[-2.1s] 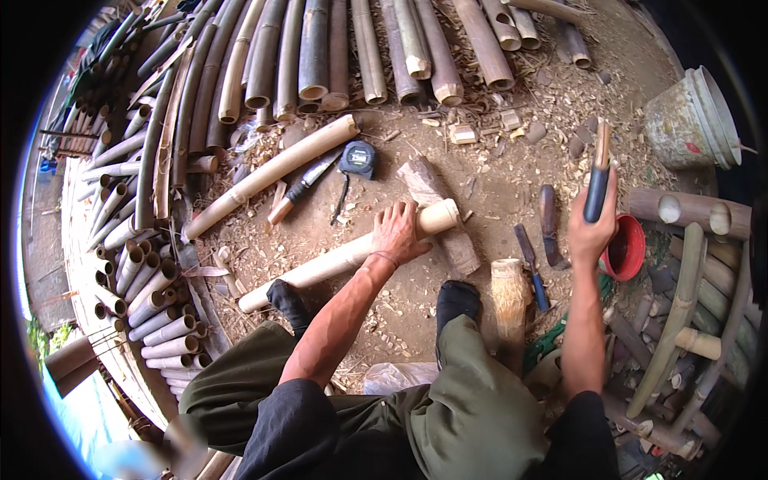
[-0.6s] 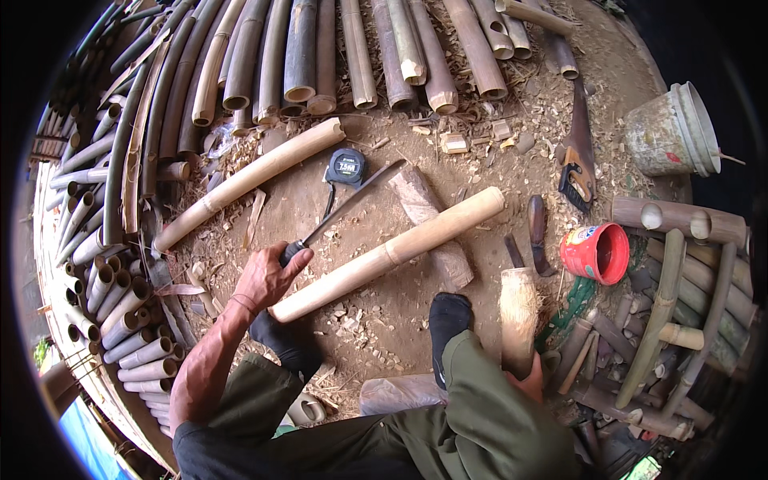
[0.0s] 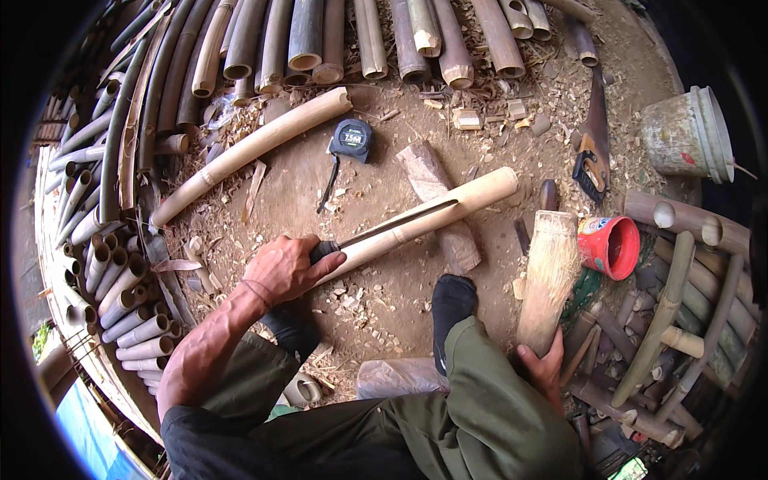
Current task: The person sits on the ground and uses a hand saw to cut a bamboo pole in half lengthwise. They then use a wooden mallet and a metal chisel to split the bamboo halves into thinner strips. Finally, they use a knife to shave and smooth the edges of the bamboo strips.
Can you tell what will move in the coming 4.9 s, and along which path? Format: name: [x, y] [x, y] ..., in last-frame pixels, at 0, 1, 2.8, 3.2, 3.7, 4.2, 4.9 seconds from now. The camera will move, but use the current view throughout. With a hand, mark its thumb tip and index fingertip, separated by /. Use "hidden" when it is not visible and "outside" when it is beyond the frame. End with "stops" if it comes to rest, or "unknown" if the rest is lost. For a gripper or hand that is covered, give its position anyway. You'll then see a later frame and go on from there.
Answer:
pale bamboo pole: [402, 230] [402, 230] [246, 40] [337, 10] [329, 40] [304, 60] [376, 276]
machete with black and wood handle: [366, 234] [361, 255] [137, 448] [206, 479] [229, 461] [229, 443] [255, 474]
frayed wooden club mallet: [546, 286] [580, 240] hidden hidden hidden hidden hidden
left hand: [340, 258]/[306, 262] [346, 279]/[305, 277] outside/[213, 455] outside/[242, 464] outside/[250, 455] [273, 472]/[246, 445] outside/[208, 451]
right hand: [522, 349]/[547, 313] [539, 282]/[578, 230] unknown

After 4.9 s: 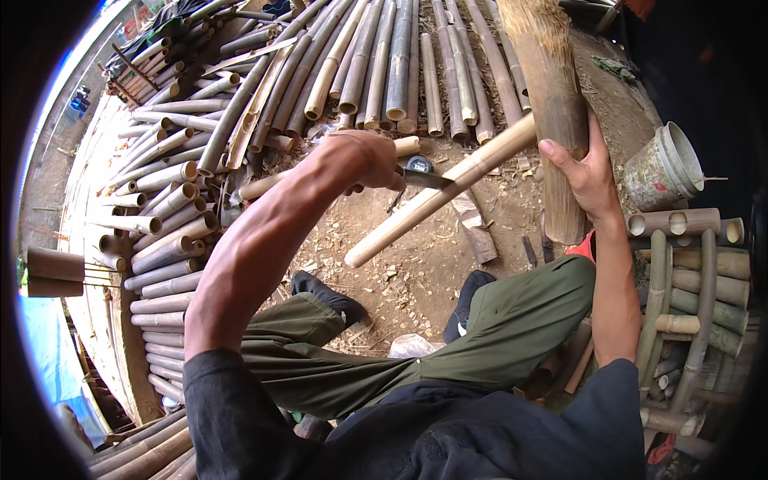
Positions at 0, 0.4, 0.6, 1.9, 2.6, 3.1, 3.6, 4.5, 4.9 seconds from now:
pale bamboo pole: [438, 196] [418, 228] stops
machete with black and wood handle: [410, 176] [391, 226] [381, 236] [379, 227] [425, 217] [417, 223] [421, 228] [420, 218] [423, 217]
frayed wooden club mallet: [554, 108] [475, 206] [452, 209] [445, 203] [544, 189] [555, 194] [552, 204] [504, 211] [540, 196]
left hand: [402, 189]/[366, 189] [372, 241]/[360, 226] [368, 250]/[361, 233] [364, 241]/[358, 220] [409, 235]/[398, 223] [410, 237]/[396, 229] [412, 240]/[397, 234] [401, 232]/[390, 226] [401, 228]/[392, 225]
right hand: [540, 141]/[559, 93] [468, 232]/[485, 212] [444, 236]/[468, 216] [440, 230]/[462, 208] [541, 201]/[531, 205] [550, 212]/[540, 210] [549, 216]/[540, 217] [488, 239]/[514, 218] [507, 222]/[547, 212]

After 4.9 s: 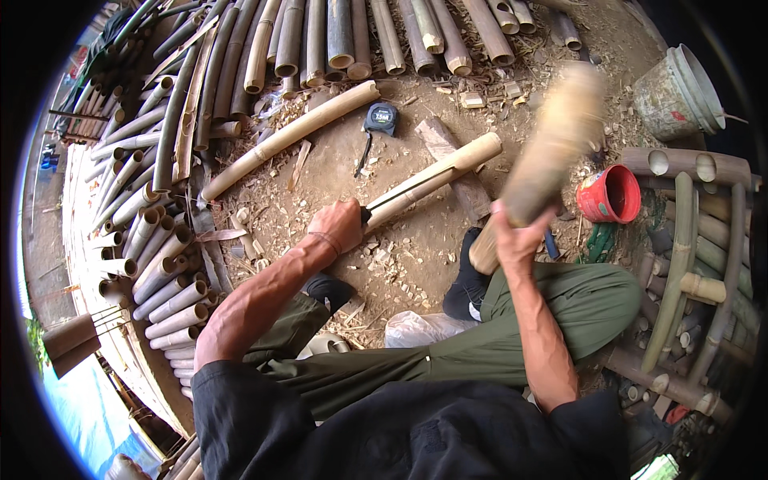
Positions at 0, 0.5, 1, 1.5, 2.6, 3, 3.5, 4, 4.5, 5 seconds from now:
pale bamboo pole: [398, 200] [394, 204] [426, 69] [407, 11] [359, 66] [361, 59] [363, 43] [326, 48] [263, 147] [262, 150]
machete with black and wood handle: [386, 202] [384, 202] [383, 55] [318, 116] [290, 204] [304, 223] [333, 223] [414, 243] [371, 226] [348, 217]
frayed wooden club mallet: [542, 162] [461, 198] [657, 88] hidden outside outside [456, 56] [510, 183] stops
left hand: [360, 223]/[349, 220] [359, 225]/[347, 222] [343, 130]/[316, 141] [310, 229]/[277, 232] [303, 268]/[278, 269] [318, 273]/[295, 273] [348, 265]/[323, 266] [354, 198]/[323, 186] [209, 118]/[194, 132] [222, 129]/[217, 134]
right hand: [496, 203]/[555, 184] [464, 227]/[502, 195] unknown

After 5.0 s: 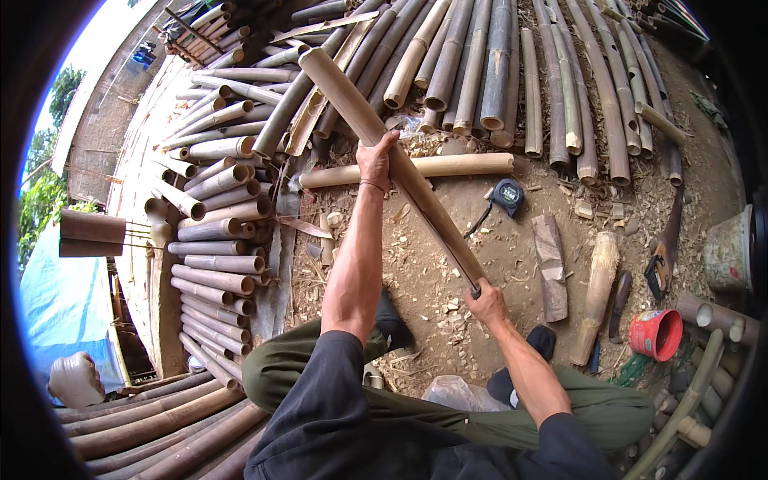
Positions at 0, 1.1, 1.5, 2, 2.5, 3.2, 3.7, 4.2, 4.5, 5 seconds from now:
pale bamboo pole: [396, 166] [440, 150] [417, 200] [426, 200] [537, 178] [589, 156] [601, 329] [595, 347] [590, 315] [599, 343]
machete with black and wood handle: [464, 274] [502, 314] [501, 294] [496, 287] [526, 325] [475, 392] [528, 342] [512, 323] [497, 325] [497, 313]
left hand: [392, 134]/[377, 132] [468, 162]/[428, 141] [413, 170]/[395, 171] [417, 168]/[414, 166] [561, 241]/[527, 181] [595, 242]/[551, 183] [619, 396]/[645, 360] [598, 427]/[629, 398] [620, 380]/[631, 350] [607, 421]/[636, 391]
right hand: [465, 289]/[473, 289] [510, 350]/[526, 352] [501, 307]/[519, 304] [500, 302]/[517, 303] [528, 360]/[544, 355] [463, 388]/[473, 386] [521, 384]/[529, 383] [510, 359]/[520, 359] [475, 345]/[478, 355] [492, 339]/[495, 347]

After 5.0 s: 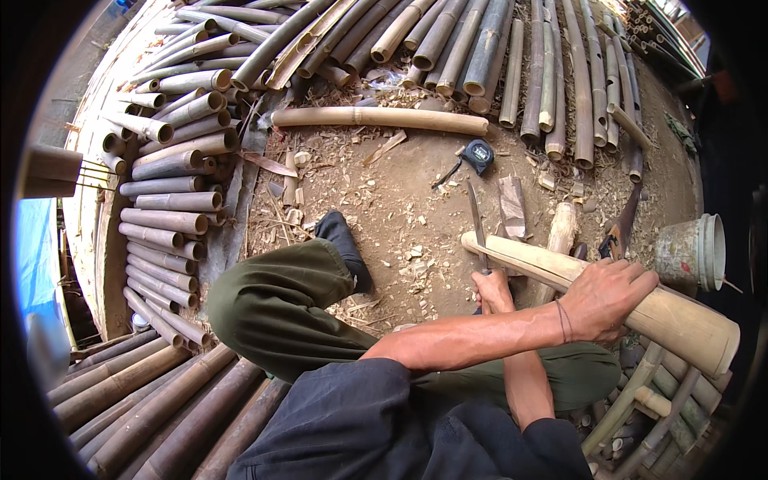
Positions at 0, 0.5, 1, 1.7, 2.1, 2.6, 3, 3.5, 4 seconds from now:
pale bamboo pole: [582, 280] [570, 183] [424, 216] [425, 218] [431, 219] [438, 220] stops
machete with black and wood handle: [481, 246] [501, 297] [622, 258] [492, 261] [483, 258] [508, 251] [516, 244] [522, 247] [553, 252]
thin bamboo strip: hidden hidden hidden [412, 212] [418, 210] [416, 203] [417, 195] [428, 188] [445, 119]
left hand: [619, 326]/[648, 284] [635, 206]/[643, 172] [494, 219]/[493, 204] [380, 221]/[381, 210] [389, 224]/[382, 214] [389, 212]/[378, 197] [398, 207]/[386, 187] [407, 194]/[394, 178] [472, 118]/[472, 103]
right hand: [475, 272]/[477, 280] [491, 307]/[498, 309] [606, 275]/[604, 282] [504, 293]/[515, 280] [480, 290]/[494, 286] [489, 275]/[492, 277] [496, 277]/[503, 280] [514, 278]/[527, 277] [527, 274]/[527, 276]

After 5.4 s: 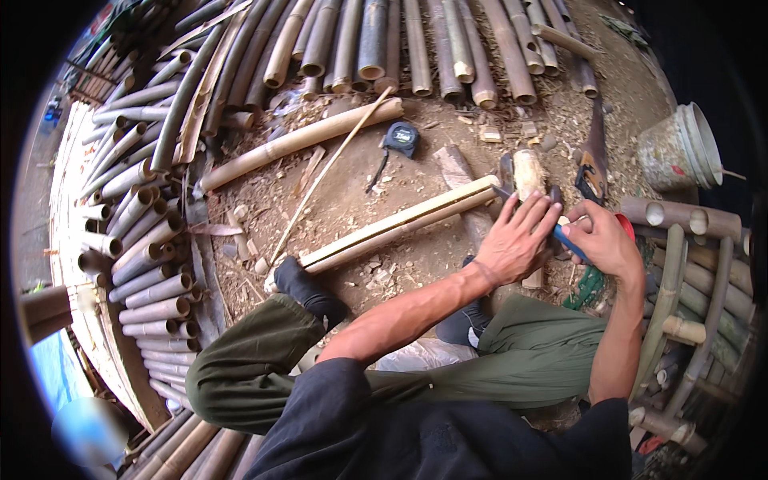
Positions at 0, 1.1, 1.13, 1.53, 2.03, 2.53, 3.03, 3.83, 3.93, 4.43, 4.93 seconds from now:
frayed wooden club mallet: [529, 198] [554, 271] [549, 271] [529, 271] [452, 272] [463, 265] [528, 225] [429, 167] [428, 167] [497, 210] [506, 241]
blue-handled chisel: [552, 228] [453, 250] [453, 250] [448, 247] [442, 245] [399, 252] [376, 169] [424, 194] [421, 202] [370, 216] [374, 217]
left hand: [541, 247]/[544, 204] [460, 266]/[447, 259] [460, 267]/[446, 261] [451, 256]/[440, 250] [439, 249]/[433, 239] [404, 251]/[394, 249] [369, 177]/[359, 159] [426, 183]/[417, 190] [426, 194]/[417, 199] [373, 201]/[373, 218] [370, 199]/[371, 217]
right hand: [573, 223]/[575, 220] [550, 332]/[543, 282] [544, 337]/[537, 287] [484, 341]/[504, 287] [448, 326]/[470, 283] [447, 289]/[453, 282] [529, 260]/[516, 248] [455, 241]/[471, 167] [457, 225]/[470, 150] [482, 236]/[501, 206] [512, 247]/[493, 250]

